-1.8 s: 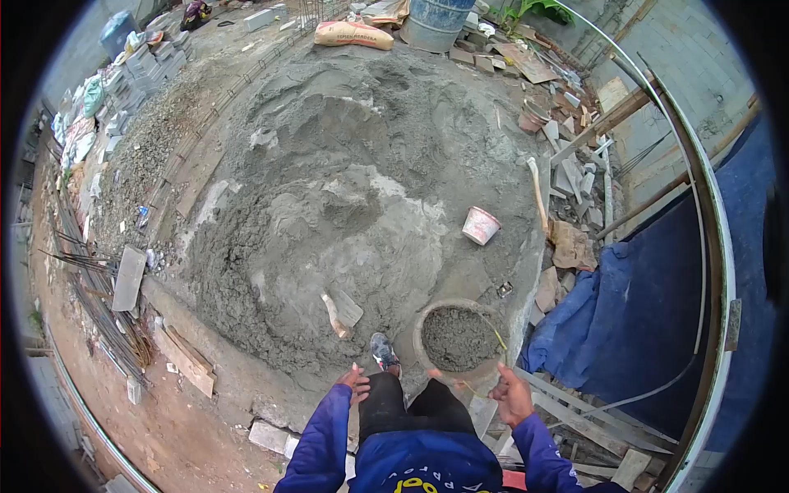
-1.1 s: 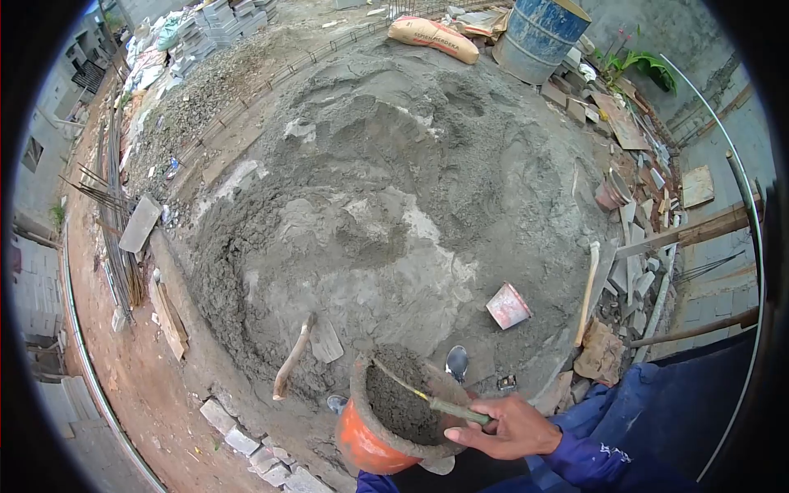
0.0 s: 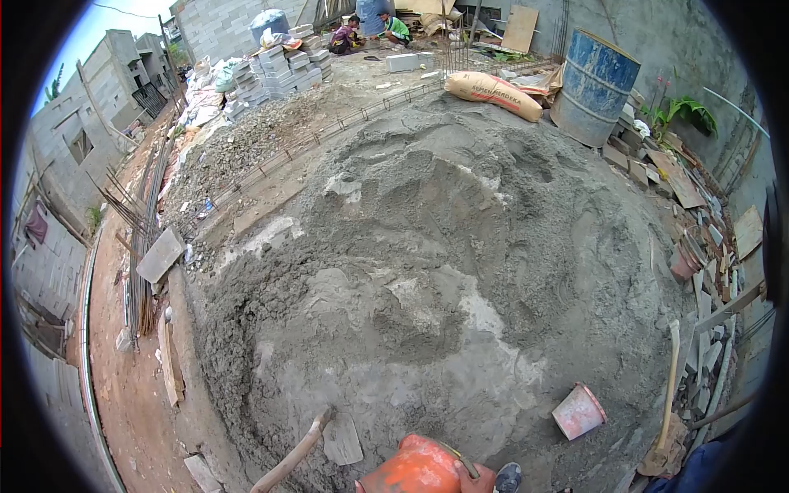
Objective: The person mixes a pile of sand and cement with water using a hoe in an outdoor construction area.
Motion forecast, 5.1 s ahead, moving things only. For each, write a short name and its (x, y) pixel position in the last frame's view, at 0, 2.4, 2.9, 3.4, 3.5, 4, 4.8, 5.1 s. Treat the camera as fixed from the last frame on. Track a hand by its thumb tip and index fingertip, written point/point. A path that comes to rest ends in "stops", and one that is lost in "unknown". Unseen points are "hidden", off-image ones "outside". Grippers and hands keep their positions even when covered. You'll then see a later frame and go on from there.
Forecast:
orange cement-stained bucket: (419, 472) hidden hidden (480, 373) (468, 364) (542, 368) (573, 353) (573, 353)

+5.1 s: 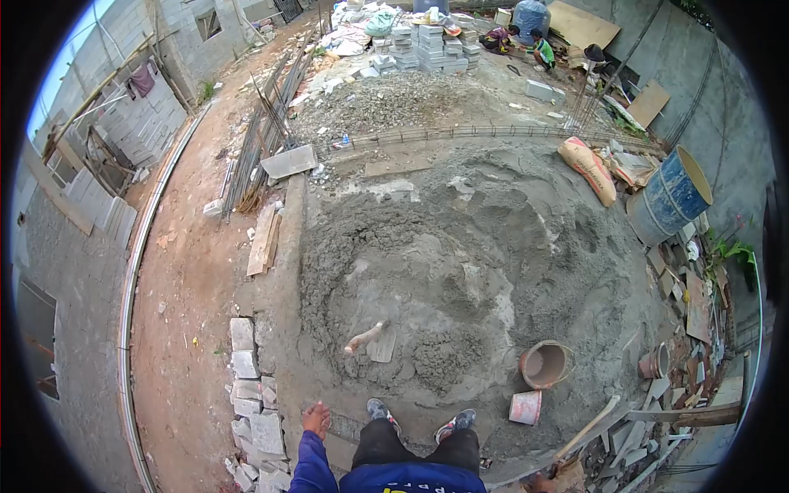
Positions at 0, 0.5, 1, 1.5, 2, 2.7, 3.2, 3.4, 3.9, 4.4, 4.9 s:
wooden-handled hoe: (370, 335) (370, 335) (370, 335) (370, 335) (367, 339) (395, 323) (366, 277) (361, 279) (406, 294) (334, 305) (407, 300)
left hand: (324, 400)/(323, 400) (348, 373)/(341, 359) (259, 442)/(264, 444) (323, 323)/(323, 328) (367, 338)/(366, 340) (290, 305)/(291, 303) (315, 271)/(311, 272) (313, 277)/(307, 281) (310, 299)/(307, 297) (303, 293)/(295, 297) (315, 313)/(313, 312)
right hand: (551, 460)/(549, 461) (394, 299)/(405, 299) (472, 469)/(475, 471) (352, 487)/(353, 489) (423, 416)/(421, 418) (351, 266)/(353, 270) (349, 241)/(352, 243) (340, 251)/(342, 252) (342, 247)/(344, 248) (320, 272)/(322, 274) (344, 263)/(348, 264)

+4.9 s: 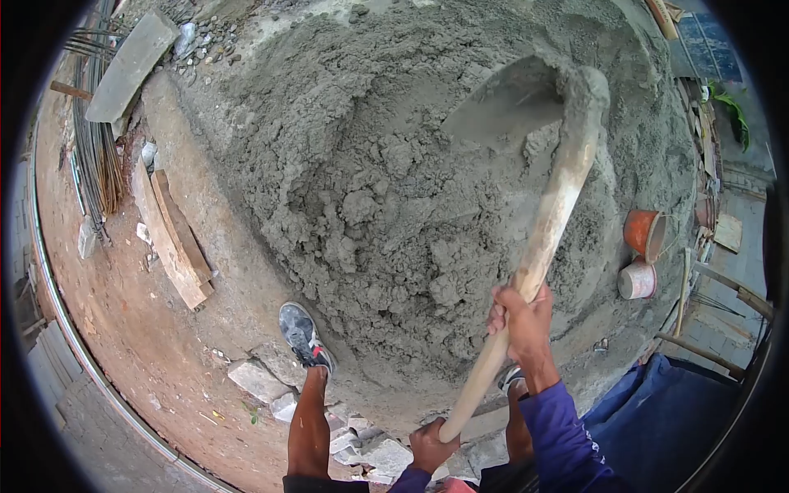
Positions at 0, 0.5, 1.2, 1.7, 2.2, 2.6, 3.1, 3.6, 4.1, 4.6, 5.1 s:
wooden-handled hoe: (549, 228) (467, 185) (604, 160) (521, 212) (632, 225) (570, 237) (620, 189) (585, 162) (573, 244) (612, 176) (568, 258)
left hand: (460, 425)/(450, 420) (489, 336)/(470, 349) (533, 305)/(524, 299) (544, 350)/(527, 361) (560, 352)/(554, 348) (560, 350)/(546, 353) (598, 285)/(589, 281) (591, 257)/(580, 256) (553, 363)/(546, 357) (606, 231)/(604, 221) (550, 355)/(552, 344)
right hand: (496, 289)/(508, 280) (463, 180)/(463, 179) (611, 159)/(610, 155) (534, 214)/(532, 213) (634, 244)/(636, 237) (579, 238)/(578, 238) (633, 207)/(637, 201) (586, 194)/(599, 185) (592, 277)/(593, 274) (623, 185)/(614, 192) (586, 280)/(579, 287)

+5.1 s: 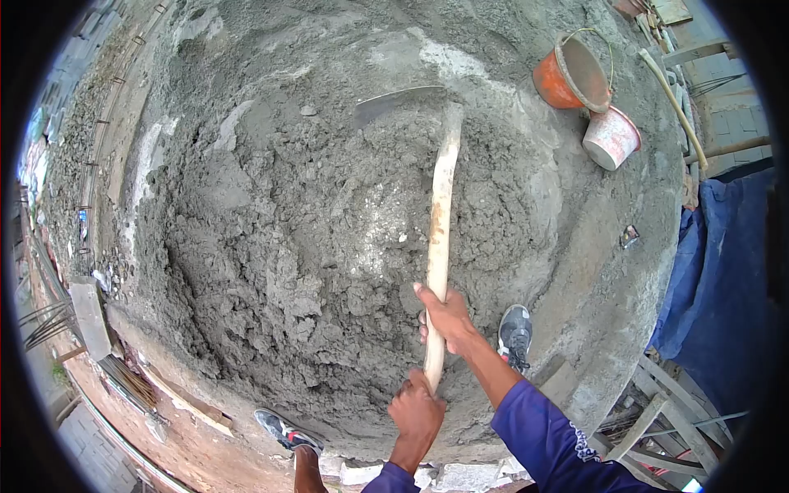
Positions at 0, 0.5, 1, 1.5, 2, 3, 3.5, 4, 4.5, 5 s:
wooden-handled hoe: (440, 222) (495, 181) (496, 177) (480, 307) (559, 156) (598, 248) (562, 332) (474, 413) (585, 270) (470, 413)
left hand: (428, 394)/(418, 381) (436, 389)/(433, 381) (479, 321)/(469, 305) outside/(385, 491) (553, 270)/(548, 255) (486, 452)/(480, 443) (550, 463)/(532, 456) outside (550, 416)/(537, 406) outside
right hand: (423, 266)/(431, 275) (474, 182)/(480, 191) (483, 195)/(486, 208) (451, 315)/(460, 315) (540, 131)/(540, 145) (588, 258)/(591, 258) (553, 302)/(551, 306) (464, 405)/(475, 398) (572, 247)/(574, 252) (461, 387)/(465, 389)

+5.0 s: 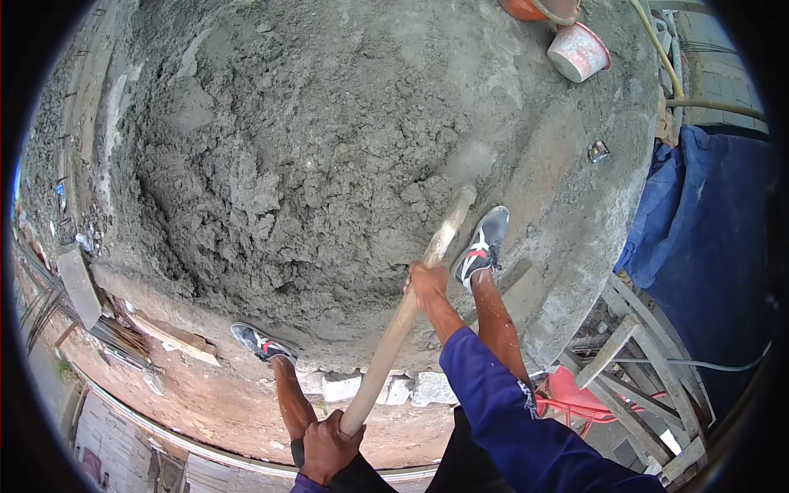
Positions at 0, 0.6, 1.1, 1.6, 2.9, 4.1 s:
wooden-handled hoe: (417, 290) (515, 160) (427, 267) (279, 299) (689, 384) hidden
left hand: (364, 428)/(344, 423) (441, 326)/(422, 323) (387, 405)/(365, 395) (203, 396)/(198, 393) outside outside
right hand: (410, 267)/(415, 269) (498, 151)/(507, 152) (425, 233)/(426, 235) (269, 281)/(286, 275) (650, 393)/(647, 393) (637, 47)/(631, 53)

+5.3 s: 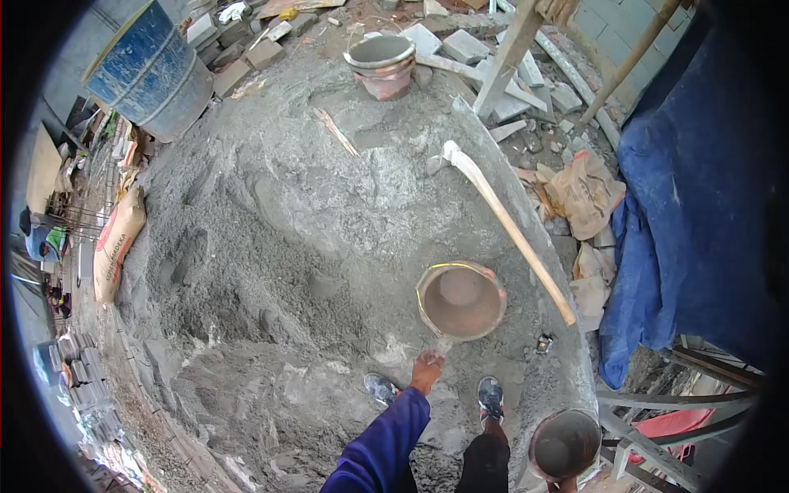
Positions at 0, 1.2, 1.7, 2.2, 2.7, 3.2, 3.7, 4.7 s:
small white and pink bucket: (565, 446) (121, 98) (115, 37) (165, 13) (224, 44) (481, 321) stops
left hand: (441, 357)/(432, 351) (69, 118)/(72, 119) unknown
right hand: (557, 473)/(563, 468) (89, 48)/(104, 46) unknown

